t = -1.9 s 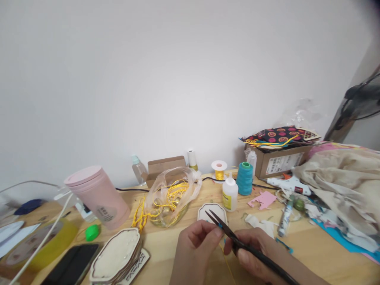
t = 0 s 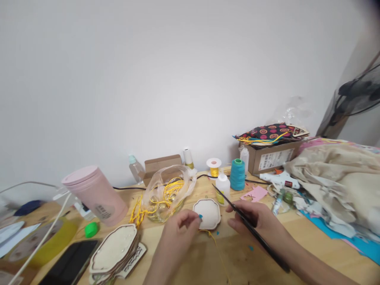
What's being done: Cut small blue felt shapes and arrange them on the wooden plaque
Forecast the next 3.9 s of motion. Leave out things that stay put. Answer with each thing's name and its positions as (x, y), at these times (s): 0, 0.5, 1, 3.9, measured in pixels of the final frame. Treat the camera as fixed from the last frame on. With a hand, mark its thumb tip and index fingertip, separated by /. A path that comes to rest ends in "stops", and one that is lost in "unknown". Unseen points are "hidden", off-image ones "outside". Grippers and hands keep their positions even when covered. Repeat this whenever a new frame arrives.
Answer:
black scissors: (251, 228) (250, 229) (259, 221) (247, 233)
tiny blue felt cutout: (201, 217) (209, 220) stops
larger blue felt scrap: hidden hidden (251, 230) (227, 232)
left hand: (201, 217)/(204, 222) (204, 220)/(208, 227) (204, 212)/(205, 218) (233, 235)/(230, 240)
right hand: (227, 224)/(226, 217) (231, 221)/(230, 221) (237, 210)/(235, 210) (236, 238)/(230, 229)

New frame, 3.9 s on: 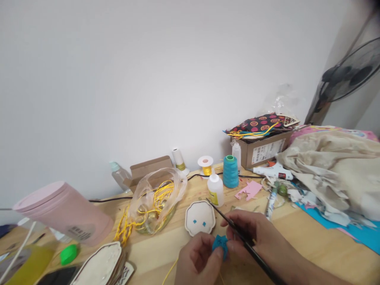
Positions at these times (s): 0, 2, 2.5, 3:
black scissors: (243, 240) (233, 239) stops
larger blue felt scrap: (220, 245) hidden (209, 231) (208, 231)
right hand: (232, 248)/(225, 238) (233, 268)/(217, 253) unknown

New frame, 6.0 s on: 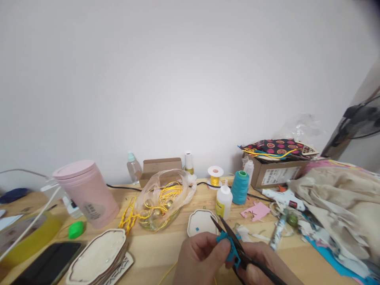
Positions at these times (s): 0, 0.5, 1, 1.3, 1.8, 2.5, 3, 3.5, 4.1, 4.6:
larger blue felt scrap: (229, 247) (229, 248) (227, 247) (225, 242) (223, 242) (220, 240) (219, 237) (216, 234) stops
left hand: (232, 239)/(234, 258) (232, 240)/(235, 256) (234, 242)/(234, 252) (231, 240)/(230, 246) (232, 241)/(230, 247) (228, 244)/(229, 245) (234, 242)/(235, 251) (227, 236)/(225, 252) (224, 237)/(223, 252) (224, 239)/(223, 251)

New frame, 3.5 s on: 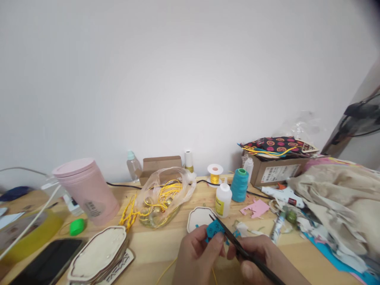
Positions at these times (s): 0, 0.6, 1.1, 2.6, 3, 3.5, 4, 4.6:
black scissors: (243, 253) (242, 254) (244, 255) (245, 256) (249, 258) (248, 257) (247, 256) (250, 260)
left hand: (226, 232)/(224, 248) (223, 234)/(222, 248) (222, 235)/(222, 248) (225, 235)/(224, 246) (224, 240)/(226, 247) (227, 237)/(224, 253) (229, 237)/(226, 253) (223, 245)/(227, 255)
right hand: (239, 269)/(233, 268) (241, 275)/(226, 260) (242, 273)/(230, 269) (240, 268)/(231, 264) (245, 273)/(235, 269) (246, 271)/(234, 270) (244, 269)/(233, 273) (245, 276)/(236, 277)

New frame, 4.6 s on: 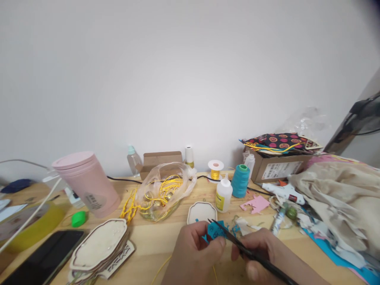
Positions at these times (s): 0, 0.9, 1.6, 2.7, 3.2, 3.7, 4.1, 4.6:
larger blue felt scrap: (216, 230) (216, 221) (216, 224) (222, 224) (221, 223) (220, 223) (221, 224) (223, 224)
left hand: (223, 239)/(227, 249) (228, 228)/(228, 240) (226, 230)/(228, 239) (224, 229)/(225, 238) (229, 233)/(229, 244) (226, 236)/(225, 245) (226, 236)/(227, 242) (223, 232)/(225, 237)
right hand: (245, 269)/(235, 269) (243, 258)/(235, 264) (240, 269)/(230, 253) (246, 268)/(234, 266) (244, 263)/(235, 269) (243, 264)/(231, 264) (243, 269)/(233, 267) (243, 269)/(233, 267)

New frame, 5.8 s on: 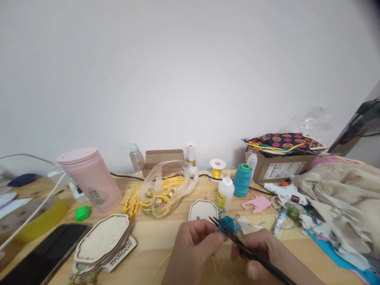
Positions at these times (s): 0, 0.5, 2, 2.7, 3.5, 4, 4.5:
larger blue felt scrap: (227, 225) (228, 226) (228, 223) (223, 220) (221, 219) (221, 220) (223, 221)
left hand: (225, 235)/(226, 241) (223, 235)/(222, 242) (224, 228)/(225, 235) (223, 226)/(223, 232) (222, 227)/(222, 233) (222, 228)/(220, 234) (226, 231)/(224, 237)
right hand: (245, 273)/(235, 269) (247, 273)/(239, 272) (245, 266)/(234, 264) (243, 262)/(232, 263) (242, 260)/(231, 260) (241, 259)/(232, 260) (245, 268)/(237, 265)

